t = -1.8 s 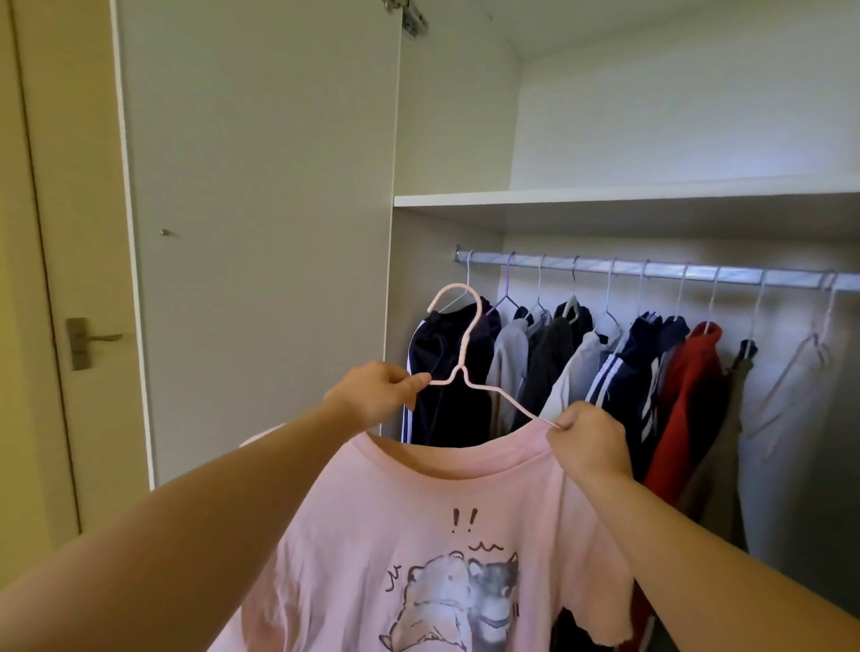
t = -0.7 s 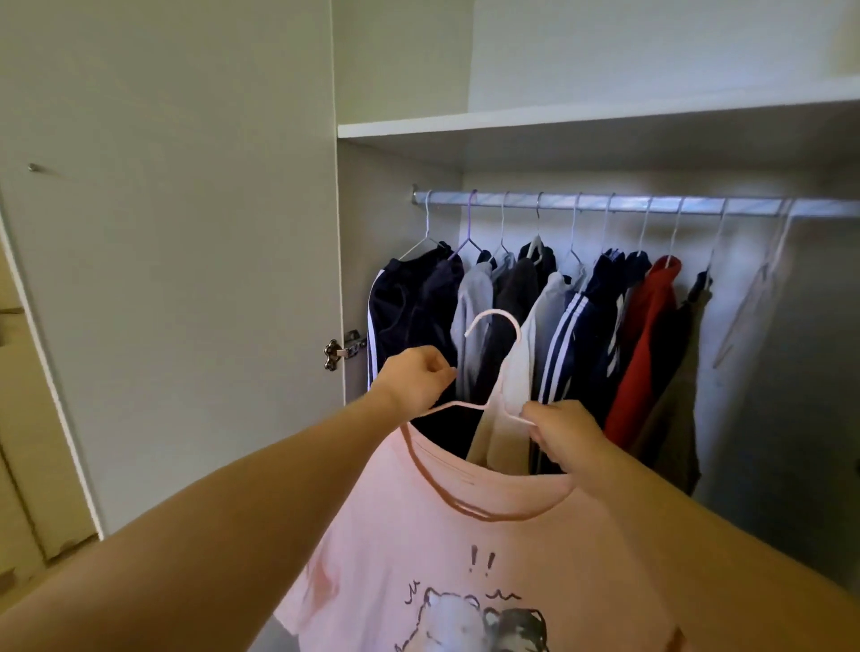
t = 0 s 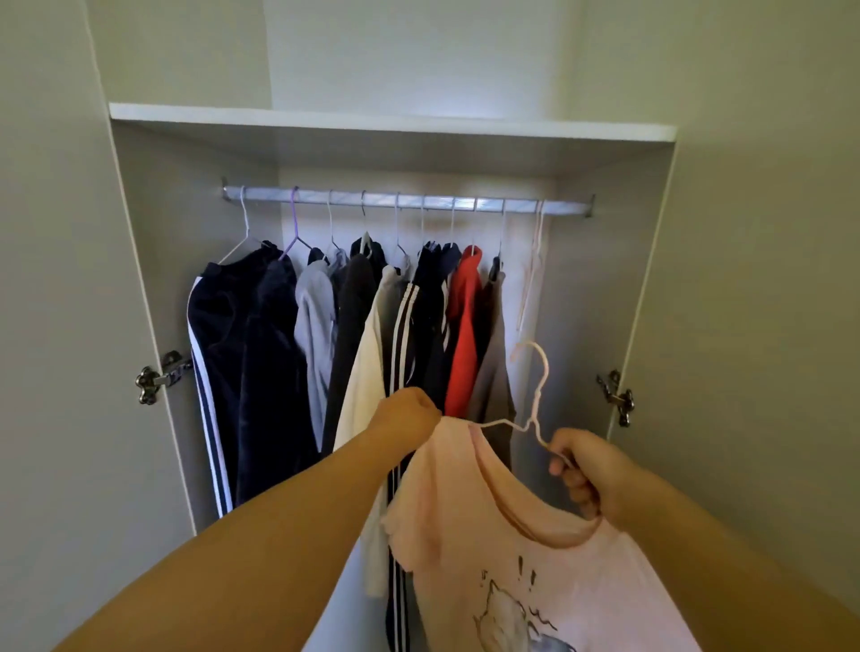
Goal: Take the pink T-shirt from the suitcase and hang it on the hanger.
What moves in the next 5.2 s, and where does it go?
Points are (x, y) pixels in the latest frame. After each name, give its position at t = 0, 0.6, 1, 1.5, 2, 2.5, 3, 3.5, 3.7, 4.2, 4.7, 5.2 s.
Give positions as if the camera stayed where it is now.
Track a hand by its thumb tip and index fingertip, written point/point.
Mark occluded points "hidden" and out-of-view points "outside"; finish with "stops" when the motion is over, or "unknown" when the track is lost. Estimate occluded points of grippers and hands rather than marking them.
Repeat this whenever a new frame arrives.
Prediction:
pink T-shirt: (517, 571) (627, 582) (612, 472) (578, 358) (568, 306) (566, 323) (568, 325) (574, 332) (577, 344) (577, 344) hidden hidden
pink wire hanger: (533, 419) (610, 413) (588, 340) (574, 264) (565, 235) (582, 251) (580, 251) (582, 245) (582, 245) (582, 245) hidden hidden
left hand: (433, 409)/(436, 420) (465, 390)/(471, 398) (489, 330)/(492, 336) (509, 258)/(514, 263) (520, 220)/(522, 187) (520, 225)/(521, 195) (523, 229)/(521, 190) (516, 238)/(521, 197) (506, 236)/(510, 211) (405, 335)/(402, 326) outside outside
right hand: (551, 457)/(559, 467) (620, 441)/(620, 441) (583, 351)/(587, 350) (569, 267)/(565, 267) (565, 241)/(558, 241) (573, 250)/(571, 256) (568, 245)/(568, 248) (559, 246)/(560, 244) (545, 239)/(544, 238) (441, 310)/(430, 315) (107, 636)/outside outside

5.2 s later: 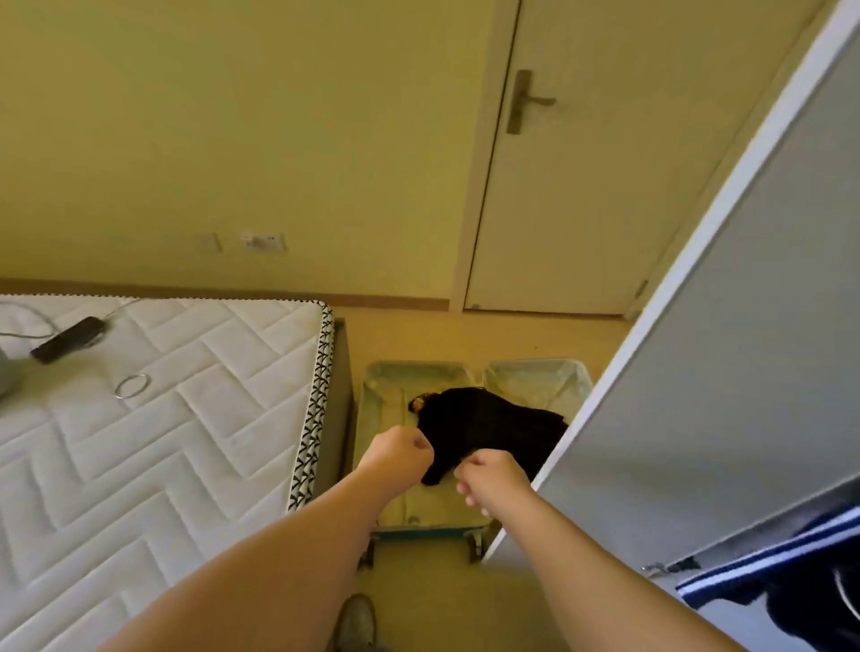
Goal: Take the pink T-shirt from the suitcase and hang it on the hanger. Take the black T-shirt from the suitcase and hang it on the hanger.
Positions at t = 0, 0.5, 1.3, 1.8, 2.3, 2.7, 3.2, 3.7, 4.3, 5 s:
black T-shirt with bear print: (484, 428) (484, 428) (484, 428) (484, 428) (469, 419) (467, 421) (463, 416) (458, 412) (453, 398) (383, 369)
left hand: (423, 445)/(436, 455) (391, 373)/(400, 379) (409, 429)/(414, 429) (410, 445)/(413, 446) (409, 438)/(410, 434) (417, 430)/(420, 431) (409, 438)/(408, 423) (398, 409)/(401, 407) (405, 379)/(400, 387) (395, 310)/(399, 311)
right hand: (460, 467)/(454, 482) (429, 401)/(423, 404) (442, 442)/(443, 445) (457, 433)/(462, 436) (447, 429)/(448, 429) (456, 428)/(476, 420) (445, 417)/(444, 416) (432, 425)/(443, 405) (438, 400)/(437, 397) (407, 315)/(400, 310)

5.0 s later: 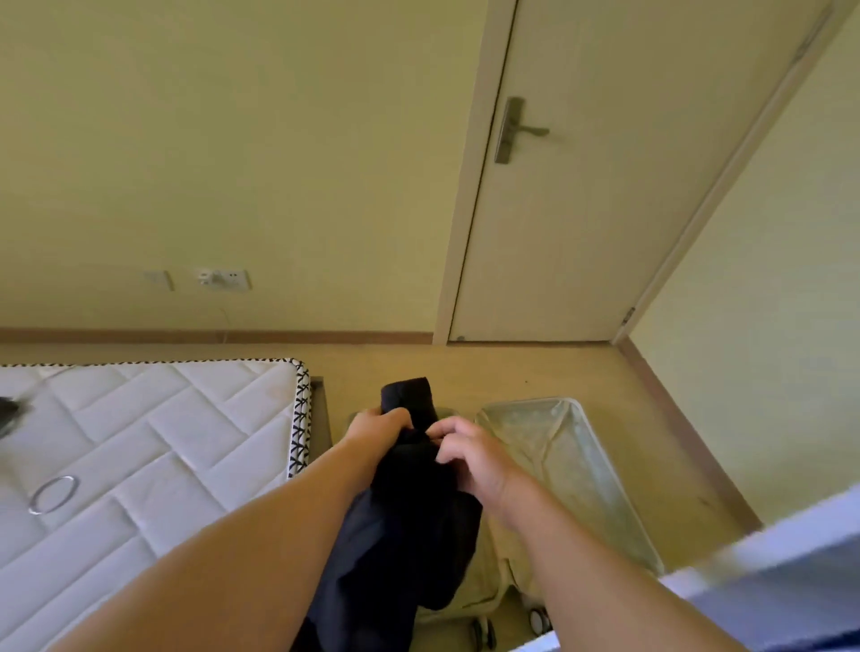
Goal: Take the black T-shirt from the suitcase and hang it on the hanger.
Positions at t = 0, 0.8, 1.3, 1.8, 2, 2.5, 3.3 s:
black T-shirt with bear print: (400, 538) hidden outside hidden hidden outside hidden
right hand: (434, 460)/(420, 444) outside unknown

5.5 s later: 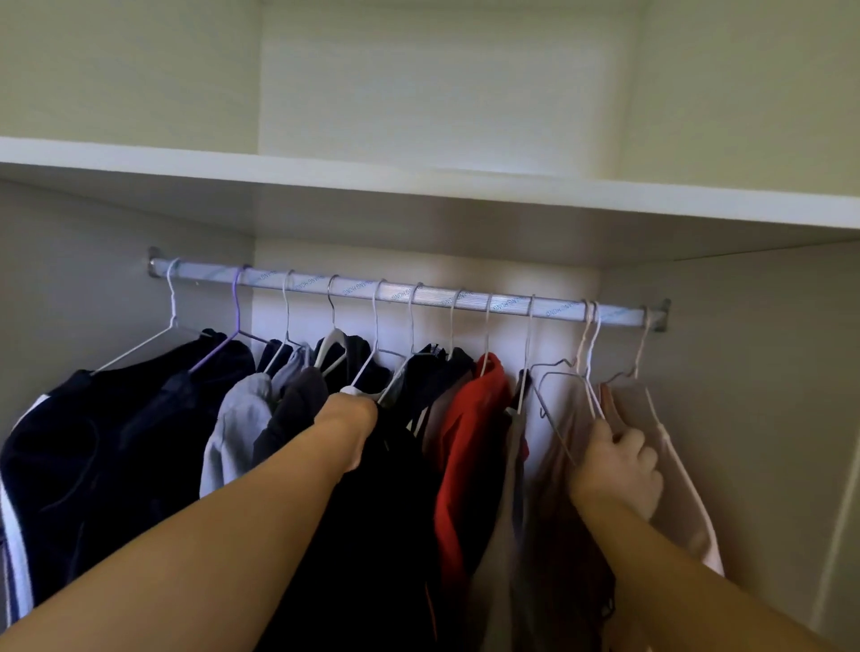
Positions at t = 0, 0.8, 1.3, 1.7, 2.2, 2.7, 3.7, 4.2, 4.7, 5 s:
black T-shirt with bear print: hidden (378, 573) outside outside hidden hidden hidden hidden hidden hidden
pink wire hanger: (578, 372) (578, 371) (596, 445) (400, 486) outside outside outside outside outside (210, 586)
right hand: (593, 452)/(601, 423) (583, 451)/(584, 452) (603, 645)/outside outside outside outside outside outside outside outside

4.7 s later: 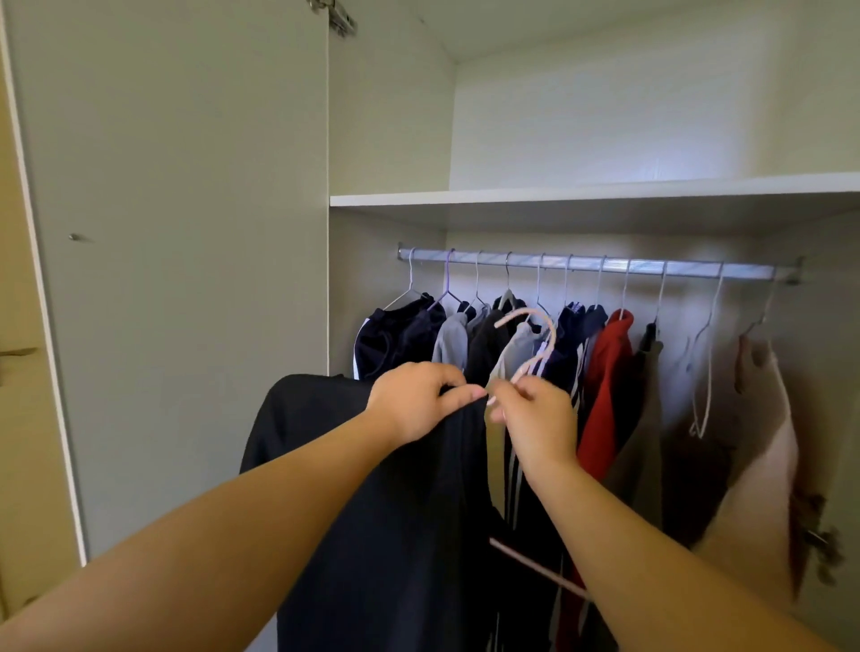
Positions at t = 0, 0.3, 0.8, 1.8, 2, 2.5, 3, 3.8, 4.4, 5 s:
black T-shirt with bear print: (390, 538) (428, 536) (404, 544) (349, 535) (354, 531) (371, 545) (385, 557) (395, 553) (405, 576) (403, 570)
pink wire hanger: (500, 393) (493, 347) (435, 308) (360, 314) (349, 321) (341, 340) (362, 384) (407, 380) (410, 396) (469, 377)
left hand: (483, 384)/(459, 403) (477, 338)/(453, 349) (423, 311)/(411, 328) (341, 317)/(318, 344) (331, 323)/(311, 353) (311, 340)/(306, 379) (388, 374)/(341, 407) (424, 362)/(394, 383) (431, 379)/(396, 409) (420, 395)/(398, 401)
right hand: (495, 383)/(495, 405) (463, 385)/(475, 403) (456, 449)/(456, 486) (538, 431)/(526, 431) (546, 432)/(529, 420) (557, 394)/(550, 405) (558, 410)/(562, 431) (513, 411)/(520, 425) (466, 391)/(485, 442) (505, 384)/(529, 423)

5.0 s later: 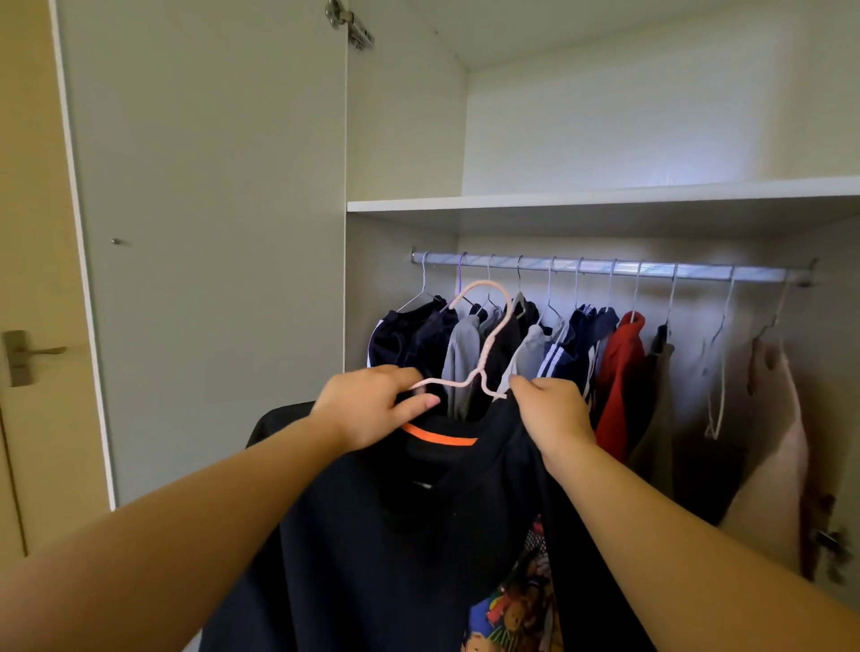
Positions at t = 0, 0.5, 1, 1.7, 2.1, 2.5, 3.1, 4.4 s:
black T-shirt with bear print: (417, 551) (411, 540) (395, 545) (431, 587) (487, 634) outside outside (664, 471)
pink wire hanger: (480, 372) (448, 357) (373, 354) (452, 405) (487, 465) (591, 512) (725, 554) (681, 385)
left hand: (433, 388)/(413, 395) (437, 371)/(426, 389) (383, 344)/(373, 378) (459, 386)/(444, 411) (494, 450)/(474, 466) (574, 474)/(574, 484) (565, 456)/(574, 471) (629, 388)/(631, 389)
right hand: (514, 380)/(537, 416) (546, 419)/(538, 418) (579, 435)/(561, 417) (477, 436)/(506, 462) (518, 507)/(532, 515) (631, 575)/(640, 589) (744, 592)/(740, 597) (690, 412)/(684, 408)

